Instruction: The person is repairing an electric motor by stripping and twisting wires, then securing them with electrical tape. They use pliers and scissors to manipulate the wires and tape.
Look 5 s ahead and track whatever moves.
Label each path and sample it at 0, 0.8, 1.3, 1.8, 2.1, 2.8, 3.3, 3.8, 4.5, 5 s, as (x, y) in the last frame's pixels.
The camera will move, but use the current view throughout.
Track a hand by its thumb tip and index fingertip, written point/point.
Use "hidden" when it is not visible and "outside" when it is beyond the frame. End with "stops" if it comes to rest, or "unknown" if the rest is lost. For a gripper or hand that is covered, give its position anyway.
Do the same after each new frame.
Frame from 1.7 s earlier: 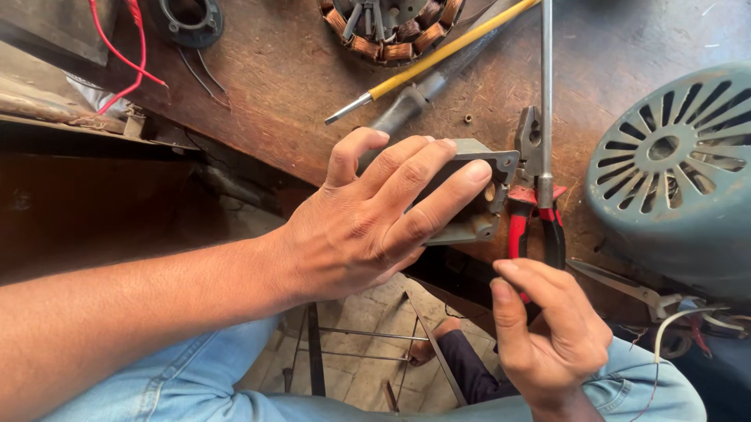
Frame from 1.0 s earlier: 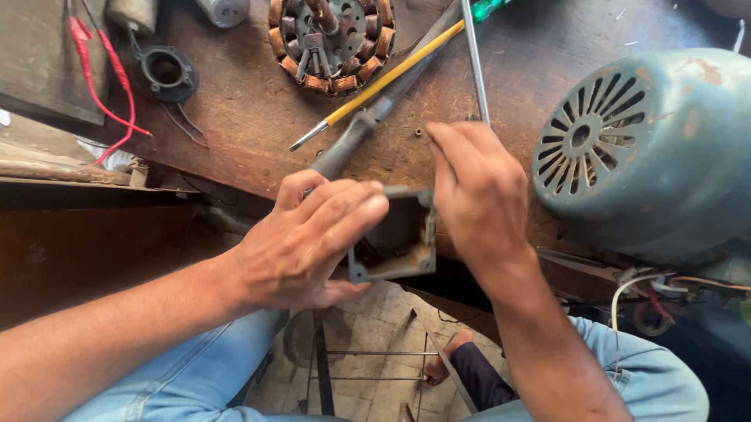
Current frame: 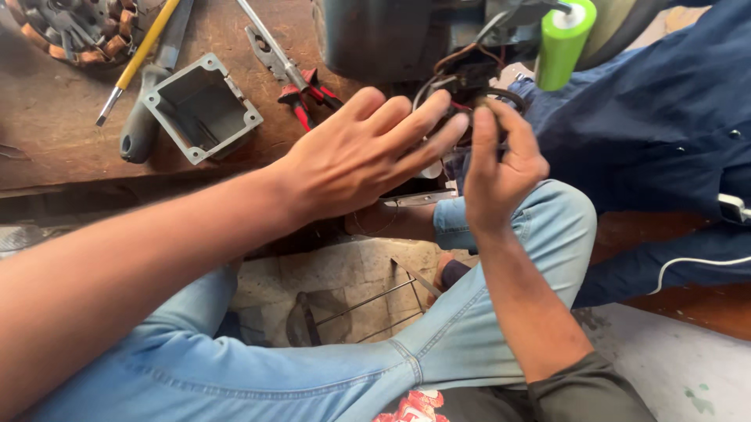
sleeved motor lead wires: (439, 87) (423, 79) (427, 75) (428, 73) (427, 74) (424, 75) (421, 76) (437, 69) (444, 64) (435, 74)
left hand: (408, 158)/(460, 116) (373, 106)/(387, 88) (380, 106)/(384, 90) (385, 100)/(389, 86) (381, 102)/(389, 87) (387, 103)/(399, 87) (388, 96)/(402, 83) (394, 100)/(400, 81) (392, 94)/(397, 81) (428, 108)/(432, 91)
right hand: (485, 116)/(489, 106) (437, 80)/(440, 71) (435, 79)/(441, 70) (432, 72)/(438, 73) (438, 69)/(438, 81) (435, 77)/(449, 68) (437, 65)/(499, 47) (440, 65)/(484, 11) (440, 64)/(449, 58) (462, 87)/(474, 73)

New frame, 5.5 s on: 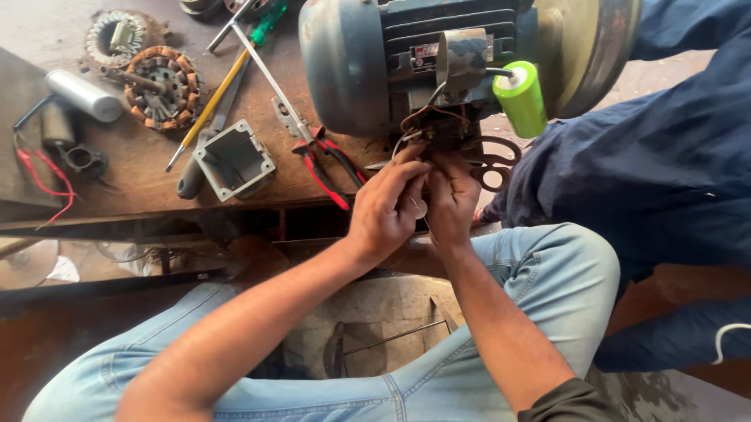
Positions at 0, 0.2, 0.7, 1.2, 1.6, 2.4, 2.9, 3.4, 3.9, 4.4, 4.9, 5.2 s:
left hand: (417, 179)/(420, 163) (423, 173)/(421, 150) (419, 181)/(417, 138) (421, 183)/(416, 140) (435, 189)/(418, 144) (429, 187)/(414, 145) (431, 186)/(412, 148) (439, 186)/(416, 146) stops
right hand: (432, 169)/(424, 154) (436, 172)/(431, 152) (441, 168)/(443, 145) (445, 169)/(443, 146) (450, 175)/(443, 157) (445, 179)/(444, 148) (446, 172)/(436, 153) (445, 178)/(435, 154) (438, 172)/(434, 144) (436, 179)/(438, 144) (459, 170)/(446, 151) (446, 177)/(438, 146)

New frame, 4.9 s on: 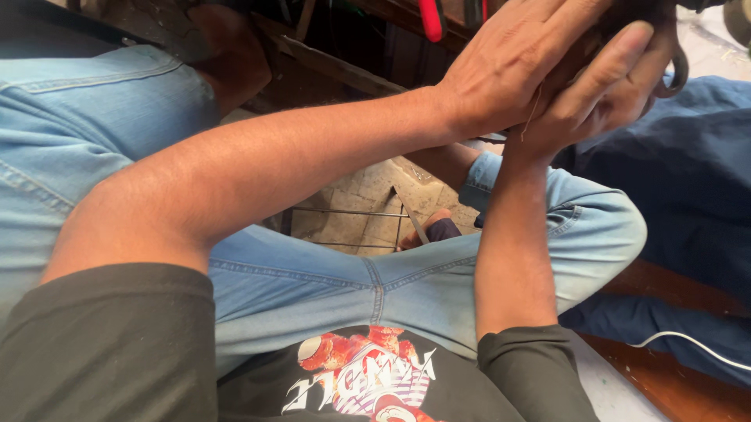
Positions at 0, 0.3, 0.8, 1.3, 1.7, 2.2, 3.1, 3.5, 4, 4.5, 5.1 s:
left hand: (595, 59)/outside (595, 56)/outside (590, 69)/outside (586, 69)/outside (581, 59)/outside (569, 76)/outside (586, 64)/outside (588, 66)/outside (579, 66)/outside (551, 53)/outside (565, 68)/outside
right hand: (621, 55)/(606, 18) (618, 53)/outside (618, 52)/outside (627, 58)/(639, 4) (621, 53)/(631, 11) (620, 46)/outside (634, 36)/outside (636, 36)/outside (622, 35)/outside (634, 54)/(628, 15) (612, 37)/outside

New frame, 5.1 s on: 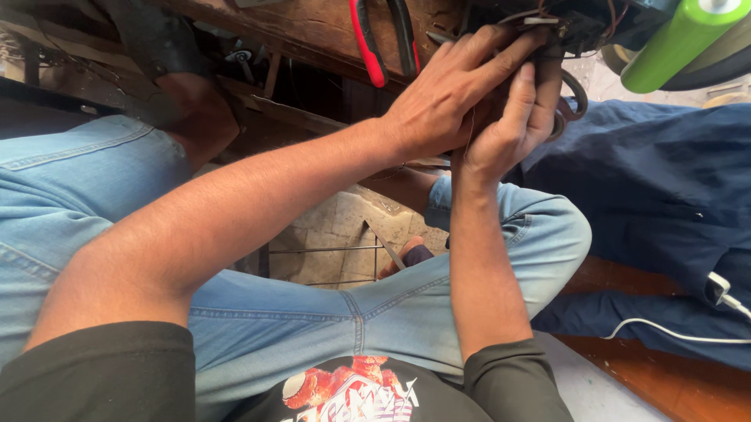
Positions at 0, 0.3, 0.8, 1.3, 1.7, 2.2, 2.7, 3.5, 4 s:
right hand: (530, 76)/(535, 37) (536, 77)/(534, 41) (528, 75)/(534, 39) (542, 79)/(540, 44) (544, 78)/(541, 43) (547, 80)/(543, 43) (544, 77)/(537, 42) (546, 90)/(543, 46) (576, 98)/(548, 52)

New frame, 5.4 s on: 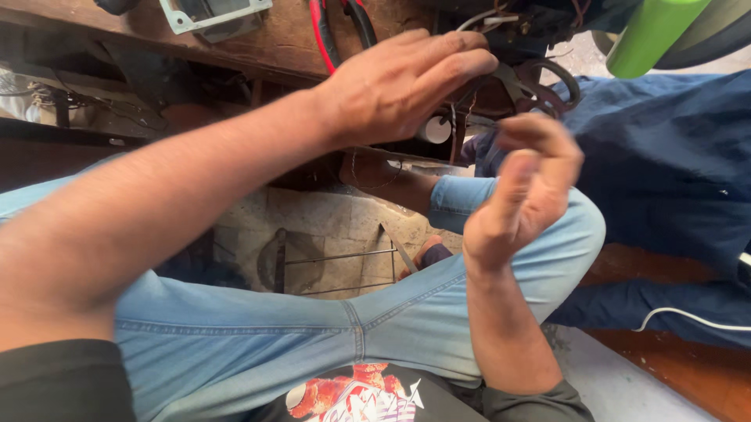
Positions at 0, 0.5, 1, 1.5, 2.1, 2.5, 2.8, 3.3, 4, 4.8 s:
white capacitor with black cable: (434, 129) (434, 129) (434, 129) (434, 129) (434, 129) (434, 129) (434, 129) (438, 127) (496, 152) (450, 168)
sleeved motor lead wires: (488, 22) (483, 21) (480, 34) (486, 37) (478, 54) (486, 47) (476, 35) (472, 34) (473, 36) (477, 45)
left hand: (451, 89)/(477, 59) (432, 78)/(466, 49) (429, 65)/(468, 40) (433, 75)/(466, 44) (450, 85)/(459, 56) (454, 44)/(459, 33) (439, 24)/(462, 17) (432, 21)/(462, 14) (430, 28)/(459, 10) (452, 66)/(472, 20)
right hand: (520, 139)/(532, 109) (513, 78)/(518, 55) (499, 63)/(495, 38) (505, 67)/(503, 47) (545, 82)/(549, 55) (562, 82)/(564, 58) (584, 80)/(556, 57) (542, 66)/(535, 63) (584, 82)/(577, 56) (524, 69)/(522, 56)

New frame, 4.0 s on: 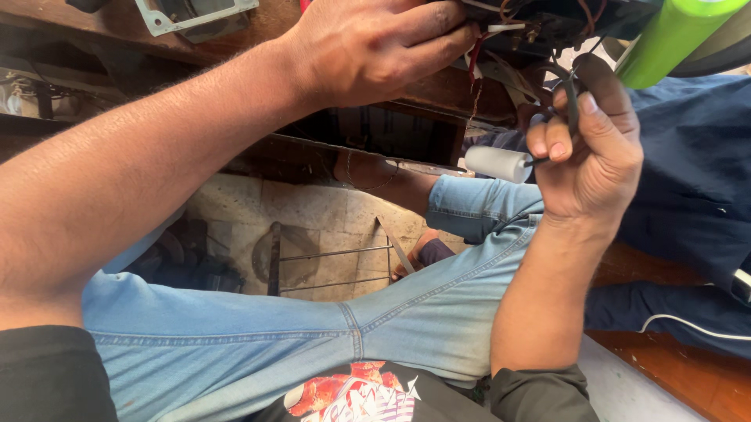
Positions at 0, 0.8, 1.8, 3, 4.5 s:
white capacitor with black cable: (498, 163) (450, 179) (457, 176) (440, 169) (440, 158)
left hand: (434, 44)/(465, 28) (457, 85)/(479, 42) (430, 65)/(468, 35) (441, 60)/(465, 38) (448, 65)/(473, 33)
right hand: (591, 99)/(585, 72) (530, 85)/(529, 73) (530, 88)/(532, 85) (544, 66)/(543, 70) (539, 50)/(527, 63)

